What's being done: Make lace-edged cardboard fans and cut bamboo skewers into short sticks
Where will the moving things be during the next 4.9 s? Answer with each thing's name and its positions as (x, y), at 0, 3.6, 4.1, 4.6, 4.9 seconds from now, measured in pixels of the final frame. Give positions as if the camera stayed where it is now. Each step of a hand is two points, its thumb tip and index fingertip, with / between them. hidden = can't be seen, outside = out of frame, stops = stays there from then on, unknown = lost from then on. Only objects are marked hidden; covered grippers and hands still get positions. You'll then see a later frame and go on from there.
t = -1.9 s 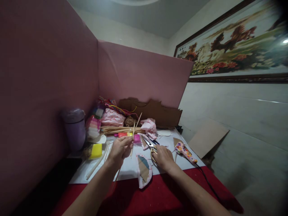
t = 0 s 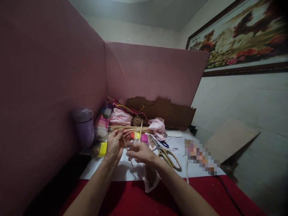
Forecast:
short bamboo stick: hidden (139, 133) (144, 129) (153, 134) (152, 132)
right hand: (127, 151)/(128, 157) (140, 141)/(139, 146) (144, 139)/(142, 144) (150, 137)/(148, 142) (150, 137)/(148, 141)

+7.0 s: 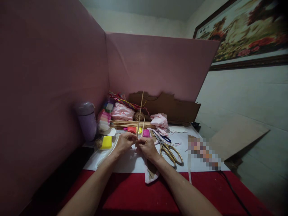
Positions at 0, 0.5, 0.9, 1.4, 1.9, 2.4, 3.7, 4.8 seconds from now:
gold-handled scissors: (168, 150) (168, 150) (168, 150) (168, 150) (168, 150) (168, 150) (168, 150) (167, 143)
bamboo skewer: (139, 123) (133, 122) (130, 119) (127, 129) (128, 120) (129, 121) (129, 135) (134, 130)
short bamboo stick: (138, 137) (135, 140) (134, 137) (130, 142) (133, 139) (133, 140) (129, 156) hidden
left hand: (139, 140)/(137, 141) (138, 139)/(135, 140) (137, 136)/(135, 137) (132, 130)/(132, 133) (134, 129)/(134, 131) (134, 129)/(134, 132) (132, 127)/(133, 127) (137, 130)/(138, 135)
right hand: (138, 144)/(135, 146) (138, 145)/(133, 147) (134, 143)/(133, 147) (131, 154)/(133, 159) (141, 135)/(139, 140) (138, 139)/(137, 145) (127, 153)/(126, 158) (173, 153)/(169, 144)

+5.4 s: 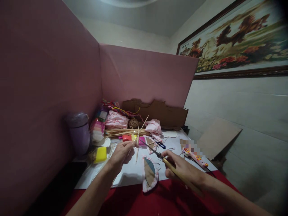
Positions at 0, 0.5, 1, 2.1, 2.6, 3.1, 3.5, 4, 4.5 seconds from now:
gold-handled scissors: (165, 161) (152, 154) (152, 154) (152, 156) (153, 157) (154, 160) (154, 162) (153, 162) (155, 160)
bamboo skewer: (134, 142) (135, 143) (134, 144) (134, 145) (135, 145) (135, 145) (134, 148) (132, 146) (135, 145)
left hand: (136, 141)/(137, 147) (137, 144)/(138, 149) (136, 146)/(138, 150) (137, 145)/(137, 151) (139, 146)/(137, 154) (136, 146)/(134, 154) (140, 149)/(133, 154) (136, 146)/(132, 154) (139, 146)/(138, 150)
right hand: (163, 174)/(163, 162) (149, 161)/(149, 152) (148, 161)/(148, 153) (148, 162)/(147, 155) (146, 163)/(149, 157) (145, 165)/(149, 159) (147, 174)/(151, 161) (145, 173)/(149, 163) (147, 171)/(150, 161)

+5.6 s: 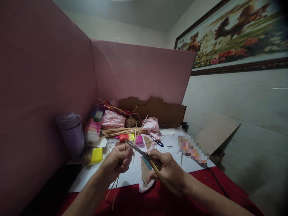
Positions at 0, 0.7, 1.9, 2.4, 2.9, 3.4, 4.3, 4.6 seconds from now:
gold-handled scissors: (151, 162) (150, 163) hidden hidden (160, 153) stops
bamboo skewer: (129, 150) (130, 150) (132, 151) (133, 151) (133, 151) (119, 166) (115, 152) hidden
short bamboo stick: (115, 190) (115, 192) hidden hidden hidden (121, 178) (133, 144) (133, 141)
left hand: (134, 148)/(130, 154) (133, 148)/(128, 154) (135, 151)/(136, 155) (134, 152)/(136, 151) (135, 153)/(134, 159) (128, 140)/(131, 142) (112, 134)/(114, 134) (104, 136)/(102, 133)
right hand: (145, 179)/(148, 164) (146, 180)/(148, 164) (140, 146)/(135, 143) (140, 148)/(138, 146) (140, 151)/(140, 152) (156, 137)/(155, 138) (135, 143)/(132, 151) (138, 147)/(135, 152)

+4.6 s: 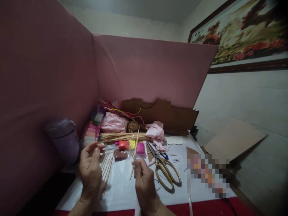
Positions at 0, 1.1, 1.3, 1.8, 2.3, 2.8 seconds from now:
bunch of cut bamboo sticks: (107, 170) (110, 161) (108, 161) (107, 154) (97, 163) (108, 153)
left hand: (98, 147)/(97, 143) (106, 173)/(108, 172) (103, 177)/(107, 174) (109, 162)/(110, 156) (111, 169)/(109, 165) (115, 158)/(114, 151)

